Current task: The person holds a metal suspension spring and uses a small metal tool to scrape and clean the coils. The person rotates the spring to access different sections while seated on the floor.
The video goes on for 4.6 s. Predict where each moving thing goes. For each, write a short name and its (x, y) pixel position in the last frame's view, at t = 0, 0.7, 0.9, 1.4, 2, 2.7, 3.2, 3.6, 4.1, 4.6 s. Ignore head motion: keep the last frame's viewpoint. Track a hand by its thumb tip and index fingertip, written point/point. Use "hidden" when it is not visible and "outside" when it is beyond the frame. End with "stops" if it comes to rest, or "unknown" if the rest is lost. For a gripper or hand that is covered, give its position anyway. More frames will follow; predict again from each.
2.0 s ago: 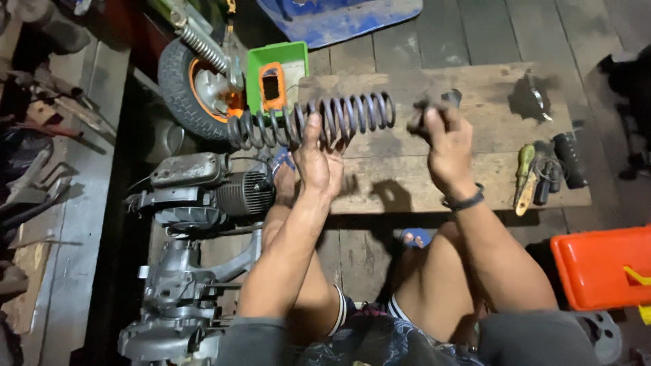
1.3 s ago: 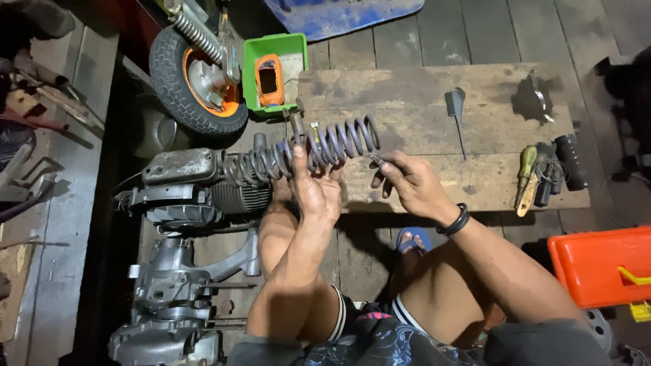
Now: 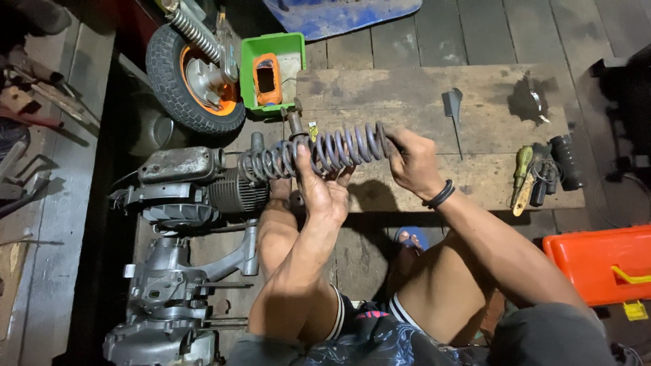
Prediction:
small metal scraping tool: (390, 142) (388, 153) (390, 139) (391, 149) (373, 162) (369, 160) (369, 155) (367, 155) (391, 136) (394, 139)
left hand: (302, 147)/(311, 150) (304, 139)/(306, 155) (306, 142)/(308, 155) (305, 141)/(312, 147) (296, 138)/(306, 144) (298, 138)/(304, 141) (302, 134)/(302, 136) (295, 137)/(298, 138) (306, 137)/(312, 146) (304, 143)/(315, 150)
right hand: (391, 135)/(382, 142) (385, 155)/(392, 165) (388, 136)/(387, 146) (387, 150)/(396, 164) (377, 165)/(377, 175) (370, 158)/(374, 172) (374, 152)/(380, 168) (366, 153)/(371, 168) (390, 134)/(385, 131) (383, 133)/(391, 153)

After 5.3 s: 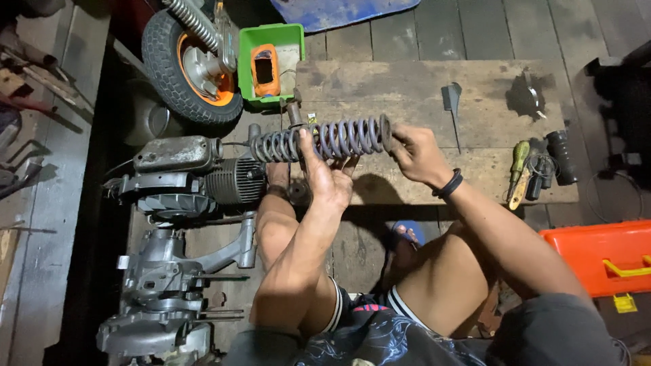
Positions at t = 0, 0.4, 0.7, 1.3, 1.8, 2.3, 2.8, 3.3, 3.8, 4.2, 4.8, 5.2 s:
metal suspension coil spring: (320, 140) (314, 138) (314, 138) (307, 129) (305, 133) (303, 139) (309, 141) (311, 144) (318, 141) (314, 138) (318, 142) (316, 144)
small metal scraping tool: (394, 137) (374, 151) (381, 149) (385, 153) (380, 157) (389, 147) (389, 137) (388, 134) (391, 130) (360, 173) (383, 152) (374, 162)
left hand: (296, 131)/(314, 138) (291, 125)/(312, 132) (305, 134)/(310, 139) (318, 130)/(314, 126) (322, 136)/(294, 108) (316, 132)/(304, 133) (311, 133)/(304, 148) (315, 136)/(309, 146) (312, 139)/(311, 152) (299, 122)/(312, 133) (293, 124)/(319, 134) (294, 126)/(318, 137)
right hand: (384, 134)/(390, 149) (377, 151)/(385, 164) (383, 151)/(388, 162) (386, 150)/(380, 152) (379, 149)/(376, 152) (381, 148)/(382, 157) (386, 134)/(385, 130) (384, 134)/(381, 144) (390, 128)/(386, 125) (369, 172)/(364, 170) (385, 154)/(381, 150) (374, 164)/(369, 160)

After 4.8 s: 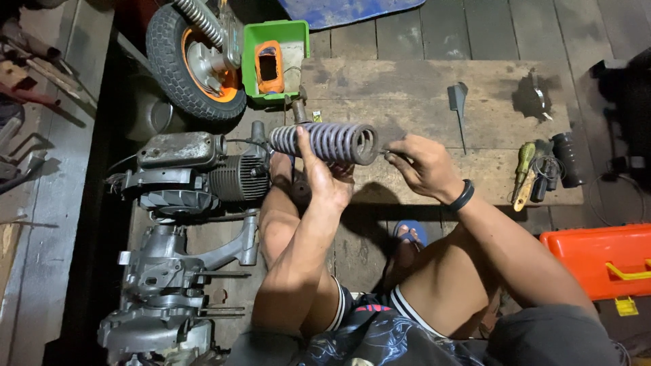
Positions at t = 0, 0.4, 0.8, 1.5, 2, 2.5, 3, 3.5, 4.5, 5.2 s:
metal suspension coil spring: (321, 141) (320, 143) (306, 140) (302, 141) (299, 140) (299, 141) (299, 142) (308, 140) stops
small metal scraping tool: (388, 153) (378, 162) (360, 173) (379, 162) (383, 168) (389, 166) (389, 165) (391, 162) (393, 159) (394, 166)
left hand: (298, 122)/(323, 133) (298, 125)/(322, 136) (286, 125)/(312, 136) (287, 126)/(310, 130) (304, 133)/(321, 136) (306, 129)/(304, 129) (310, 131)/(300, 141) (315, 129)/(304, 143) (317, 127)/(312, 140) (316, 129)/(325, 134)
right hand: (390, 155)/(386, 150) (379, 164)/(374, 160) (363, 172)/(355, 173) (382, 171)/(383, 161) (377, 173)/(379, 170) (386, 168)/(390, 166) (384, 166)/(393, 168) (381, 169)/(389, 170) (384, 166)/(392, 166) (379, 172)/(389, 183)

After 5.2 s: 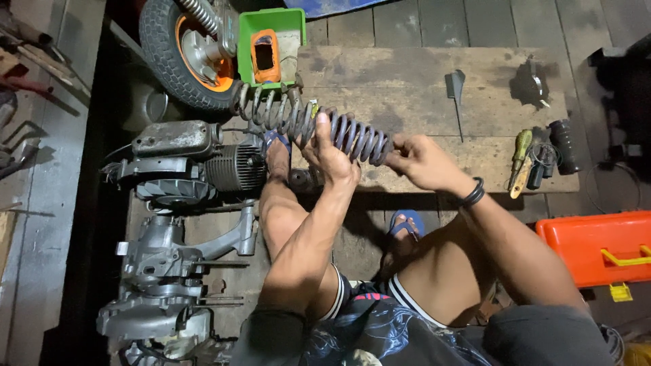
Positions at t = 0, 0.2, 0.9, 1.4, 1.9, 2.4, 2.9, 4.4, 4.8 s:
small metal scraping tool: (397, 150) (394, 148) (398, 150) (396, 149) (400, 151) (405, 152) (403, 136) (395, 156) (398, 147)
left hand: (318, 112)/(327, 118) (318, 109)/(328, 114) (318, 119)/(318, 122) (315, 118)/(306, 130) (323, 106)/(323, 115) (327, 115)/(335, 118) (333, 108)/(329, 111) (316, 114)/(320, 114) (324, 117)/(314, 125)
right hand: (382, 157)/(392, 168) (397, 155)/(404, 149) (385, 158)/(396, 165) (396, 148)/(401, 149) (386, 156)/(397, 160) (392, 153)/(406, 166) (394, 143)/(401, 145) (385, 161)/(398, 163) (393, 149)/(403, 152)

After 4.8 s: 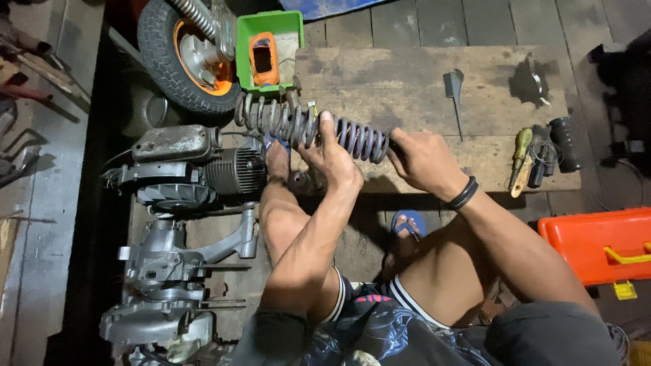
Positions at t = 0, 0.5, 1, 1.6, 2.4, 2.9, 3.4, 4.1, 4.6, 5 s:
metal suspension coil spring: (311, 128) (317, 118) (306, 122) (309, 128) (313, 129) (307, 122) (309, 125) (304, 130) (294, 135) (293, 141)
small metal scraping tool: (394, 146) (407, 129) (397, 152) (393, 148) (391, 144) (393, 143) (390, 142) (385, 156) (381, 157) (365, 174)
left hand: (319, 118)/(309, 126) (327, 133)/(318, 128) (311, 115)/(317, 110) (309, 114)/(328, 113) (315, 113)/(321, 116) (315, 109)/(308, 107) (312, 115)/(315, 127) (303, 121)/(306, 136) (284, 122)/(299, 132) (287, 126)/(306, 121)
right hand: (389, 149)/(399, 151) (404, 132)/(405, 132) (382, 159)/(387, 165) (401, 145)/(406, 148) (396, 141)/(404, 146) (384, 151)/(388, 150) (386, 146)/(395, 147) (374, 159)/(387, 169) (391, 161)/(392, 167) (366, 184)/(362, 181)

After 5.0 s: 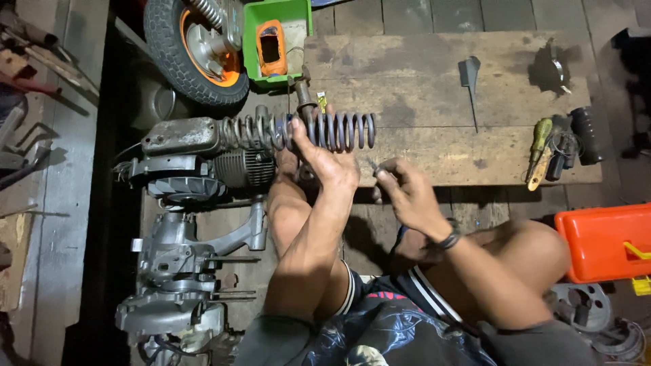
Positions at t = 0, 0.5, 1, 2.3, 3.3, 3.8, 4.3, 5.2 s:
metal suspension coil spring: (299, 132) (299, 136) (316, 134) (324, 134) (386, 145) (375, 143) (374, 111) (384, 104)
small metal scraping tool: (374, 167) (366, 163) (378, 152) (380, 164) (417, 151) (406, 144) (399, 116) (409, 98)
left hand: (294, 117)/(314, 112) (301, 117)/(314, 117) (299, 121)/(324, 122) (308, 118)/(329, 129) (364, 135)/(395, 161) (373, 158)/(344, 140) (391, 122)/(367, 98) (399, 116)/(372, 96)
right hand: (375, 177)/(371, 174) (372, 157)/(364, 160) (379, 153)/(378, 148) (377, 160)/(374, 163) (420, 159)/(420, 153) (406, 151)/(410, 147) (402, 118)/(403, 116) (417, 99)/(417, 102)

